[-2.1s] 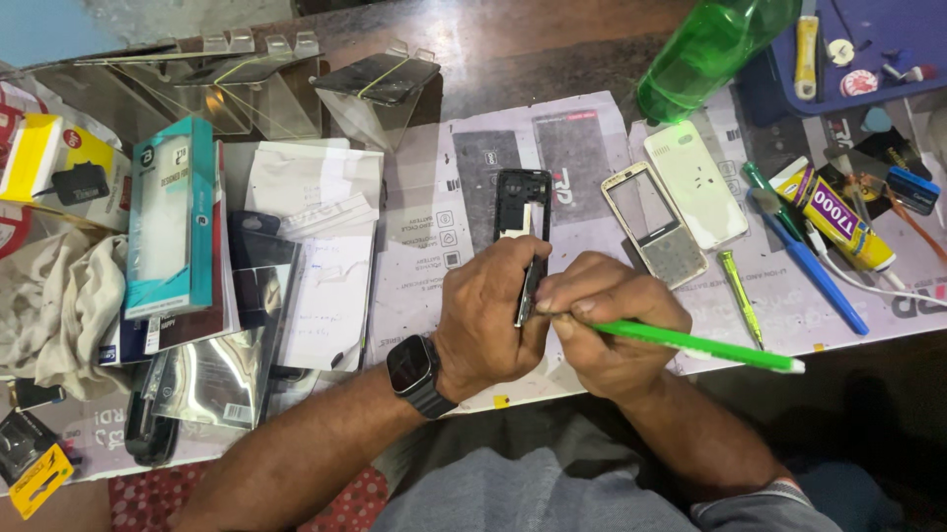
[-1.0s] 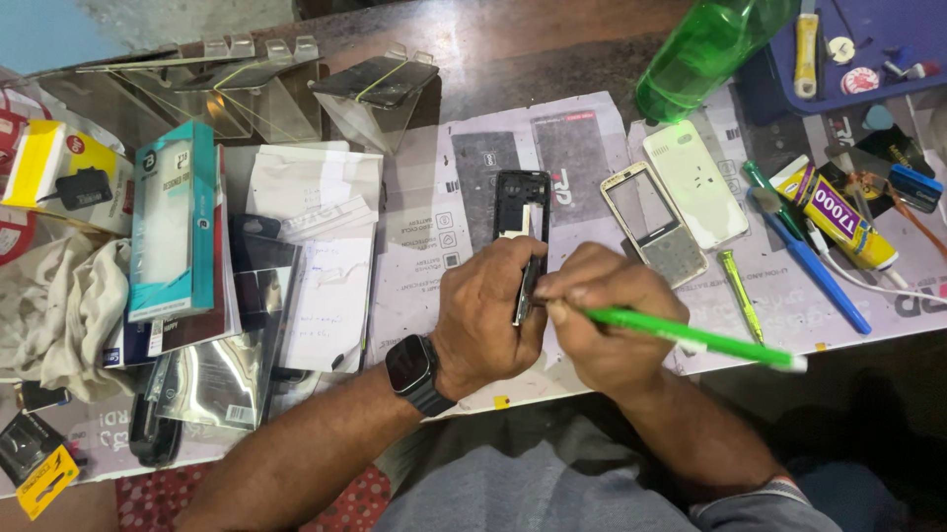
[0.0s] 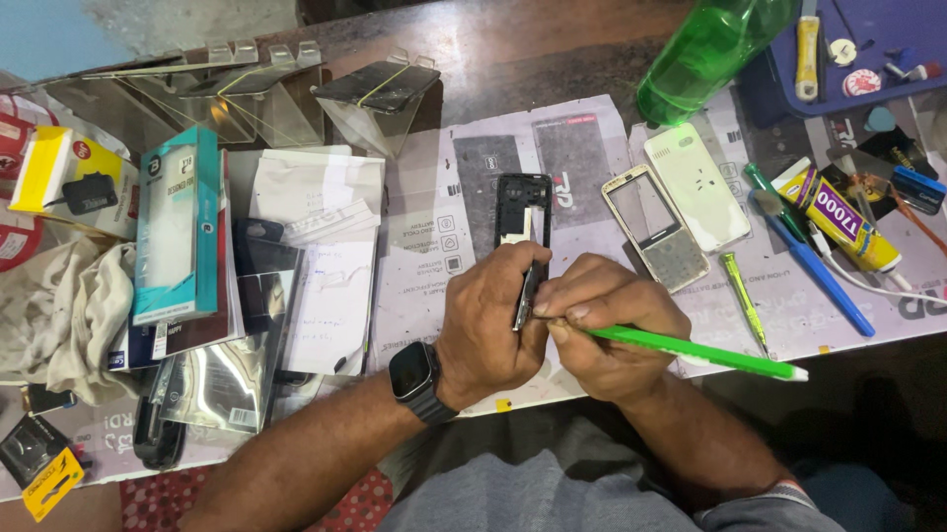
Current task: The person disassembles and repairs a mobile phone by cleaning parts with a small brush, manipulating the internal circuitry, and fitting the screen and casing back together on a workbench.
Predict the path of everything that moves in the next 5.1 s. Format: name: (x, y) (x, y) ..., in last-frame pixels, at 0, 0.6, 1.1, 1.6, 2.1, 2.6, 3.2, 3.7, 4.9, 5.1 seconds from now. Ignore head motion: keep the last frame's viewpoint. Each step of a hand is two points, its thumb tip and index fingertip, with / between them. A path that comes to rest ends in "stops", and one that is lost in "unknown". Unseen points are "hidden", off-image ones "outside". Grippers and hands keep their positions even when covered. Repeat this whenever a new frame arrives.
green-handled small brush: (681, 347) (672, 340) (680, 316) (654, 327) (611, 325) (621, 349) (626, 352) (628, 347) (624, 328) (622, 330)
blue phone circuit board with screen: (527, 296) (525, 284) (529, 279) (470, 412) (458, 426) stops
left hand: (547, 301)/(540, 250) (536, 297)/(548, 252) (545, 295)/(561, 282) (507, 407)/(530, 416) (491, 431)/(509, 447) (495, 425)/(512, 443) (498, 418)/(515, 436) stops
right hand: (550, 321)/(584, 311) (549, 300)/(581, 297) (560, 273)/(591, 273) (551, 349)/(562, 333) (537, 370)/(545, 348) (530, 373)/(541, 358) (528, 365)/(537, 353) stops

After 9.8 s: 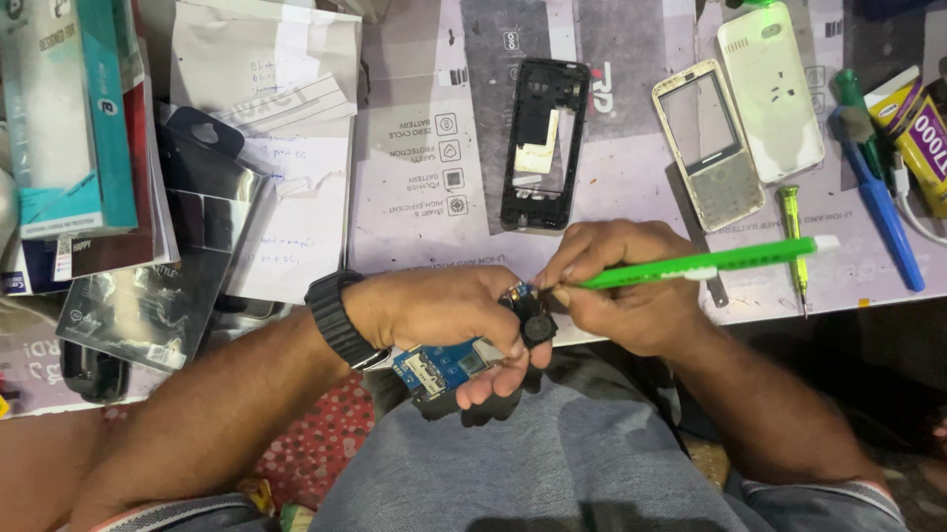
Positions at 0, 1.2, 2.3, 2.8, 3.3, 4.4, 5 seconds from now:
green-handled small brush: (692, 263) (696, 294) (803, 311) (883, 192) (861, 155) stops
blue phone circuit board with screen: (472, 355) (473, 346) (482, 344) (511, 315) (485, 264) (543, 225) (559, 224)
left hand: (514, 349)/(530, 366) (514, 343)/(532, 358) (530, 346)/(545, 352) (547, 291)/(571, 301) (516, 213)/(552, 221) (517, 171)/(555, 124) (551, 164)/(548, 113)
right hand: (560, 289)/(578, 276) (558, 287)/(583, 278) (645, 298)/(678, 278) (850, 266)/(882, 238) (798, 218)/(837, 176) (578, 229)/(554, 179) (603, 236)/(560, 156)

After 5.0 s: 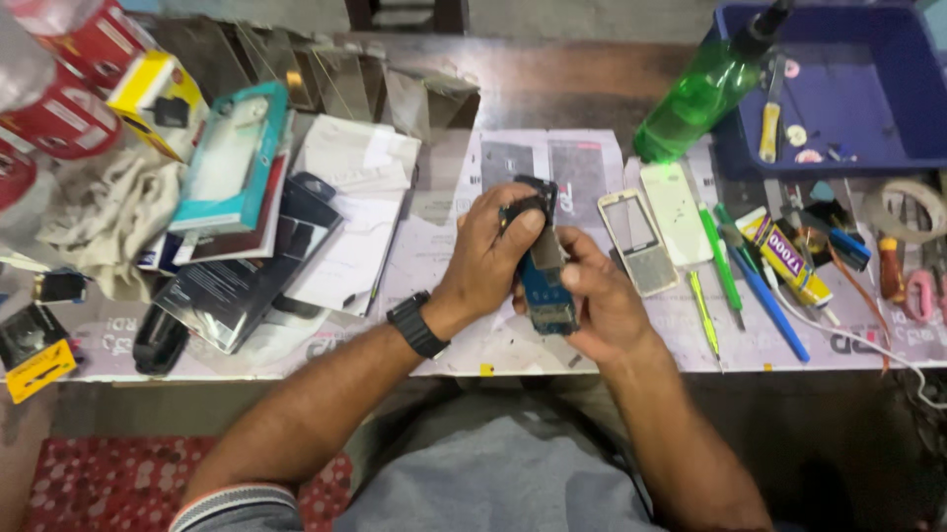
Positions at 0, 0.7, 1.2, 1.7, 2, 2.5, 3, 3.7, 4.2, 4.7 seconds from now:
blue phone circuit board with screen: (543, 266) (634, 242) (629, 249) (628, 256) (631, 254) (605, 248) (570, 237) (574, 242) stops
black phone inner frame: (539, 194) (537, 230) (522, 215) (534, 231) (531, 228) (528, 227) (553, 242) (561, 245) stops
left hand: (540, 214)/(538, 204) (559, 235)/(516, 189) (539, 205)/(540, 201) (544, 215)/(558, 209) (521, 252)/(559, 199) (514, 179)/(561, 186) (537, 218)/(578, 178) (540, 229)/(582, 187) stops
right hand: (570, 269)/(544, 232) (672, 259)/(625, 218) (668, 262)/(612, 220) (676, 264)/(602, 232) (679, 263)/(605, 229) (618, 270)/(601, 228) (556, 267)/(585, 217) (561, 273)/(586, 221) stops

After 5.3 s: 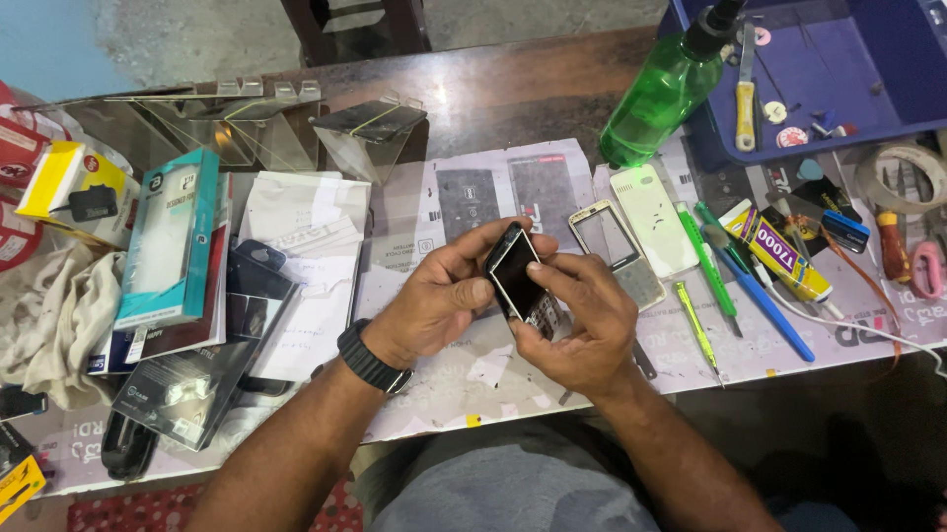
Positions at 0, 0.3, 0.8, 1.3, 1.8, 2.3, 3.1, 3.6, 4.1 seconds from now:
blue phone circuit board with screen: (524, 287) (522, 286) (510, 267) (483, 265) (506, 255) (508, 255) (522, 259) (513, 270) (505, 272)
black phone inner frame: (515, 290) (515, 289) (508, 268) (482, 266) (504, 256) (506, 257) (522, 259) (513, 270) (505, 272)
left hand: (483, 286)/(525, 220) (482, 283)/(526, 223) (480, 255)/(519, 217) (457, 253)/(489, 213) (507, 277)/(509, 249) (507, 283)/(509, 251) (517, 297)/(516, 247) (517, 294)/(518, 247) (506, 292)/(531, 258)
right hand: (520, 317)/(534, 265) (510, 321)/(530, 265) (496, 307)/(517, 249) (556, 316)/(552, 266) (547, 289)/(544, 265) (536, 302)/(538, 264) (541, 297)/(532, 288) (529, 305)/(523, 301) (550, 283)/(581, 240)

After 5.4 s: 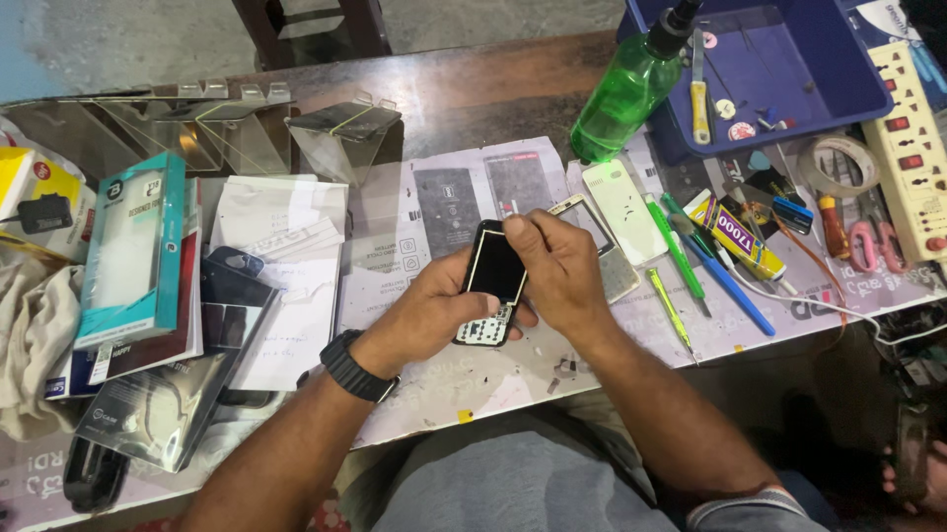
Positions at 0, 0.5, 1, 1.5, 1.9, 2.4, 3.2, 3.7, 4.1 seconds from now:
blue phone circuit board with screen: (493, 284) (473, 267) (454, 257) (454, 257) (453, 260) (441, 254) (432, 259) stops
black phone inner frame: (493, 284) (473, 267) (454, 257) (454, 257) (453, 260) (441, 254) (432, 259) stops
cream phone front casing with keypad: (595, 247) (595, 247) (595, 247) (595, 247) (585, 262) (555, 257) (521, 281) stops
left hand: (492, 305)/(523, 273) (476, 285)/(498, 246) (457, 248)/(479, 233) (447, 238)/(477, 231) (448, 241)/(477, 234) (466, 259)/(467, 238) (464, 268)/(460, 248) (458, 262)/(449, 234) (461, 268)/(456, 245)
right hand: (506, 228)/(507, 249) (521, 245)/(518, 226) (600, 304)/(622, 274) (590, 314)/(607, 284) (587, 317)/(606, 280) (575, 315)/(609, 259) (552, 339)/(576, 274) (603, 292)/(547, 288) (594, 283)/(534, 301)

